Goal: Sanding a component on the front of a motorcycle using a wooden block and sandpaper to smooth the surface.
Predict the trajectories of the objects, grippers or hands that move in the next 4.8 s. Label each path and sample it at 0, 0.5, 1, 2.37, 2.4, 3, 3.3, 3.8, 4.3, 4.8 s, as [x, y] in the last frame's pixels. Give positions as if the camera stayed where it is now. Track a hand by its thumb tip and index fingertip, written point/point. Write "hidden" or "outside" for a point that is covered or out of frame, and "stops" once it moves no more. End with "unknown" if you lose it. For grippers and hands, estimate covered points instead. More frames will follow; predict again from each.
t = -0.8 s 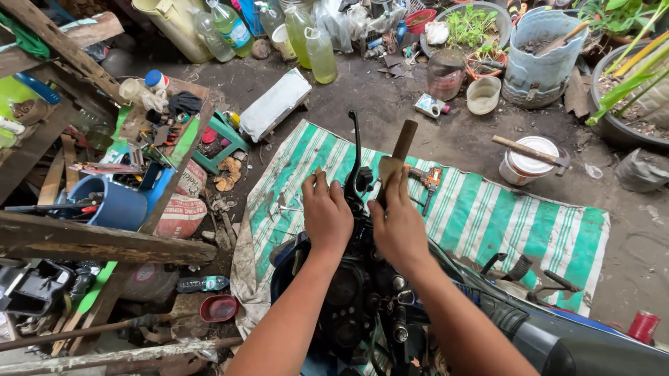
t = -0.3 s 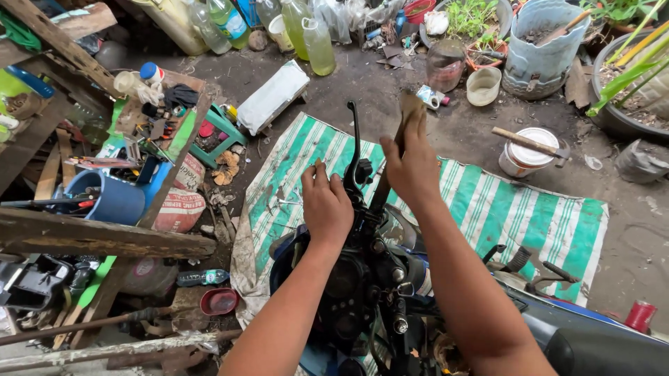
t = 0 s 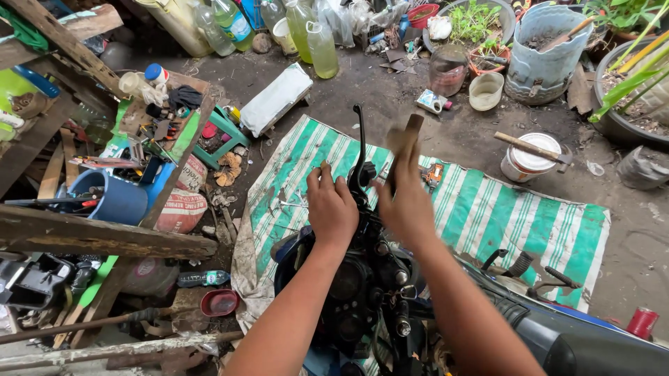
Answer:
brown sandpaper piece: [398, 141] [397, 137] [383, 181] [379, 182] [381, 178] [384, 182] [392, 174] [409, 124] [387, 176] [393, 143]
right hand: [372, 182]/[405, 142] [377, 167]/[398, 136] [429, 216]/[383, 184] [424, 191]/[380, 173] [427, 190]/[380, 173] [421, 199]/[373, 182] [419, 184]/[378, 175] [433, 134]/[400, 127] [421, 193]/[379, 179] [435, 163]/[387, 134]

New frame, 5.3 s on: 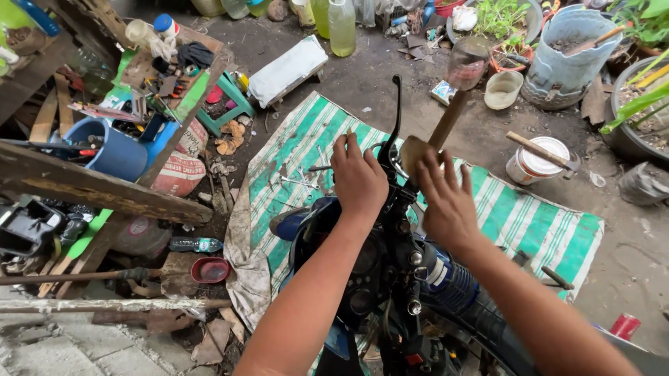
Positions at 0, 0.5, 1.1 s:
brown sandpaper piece: [414, 155] [438, 161] [450, 144]
right hand: [437, 203]/[417, 162] [420, 212]/[437, 153] [459, 127]/[454, 139]

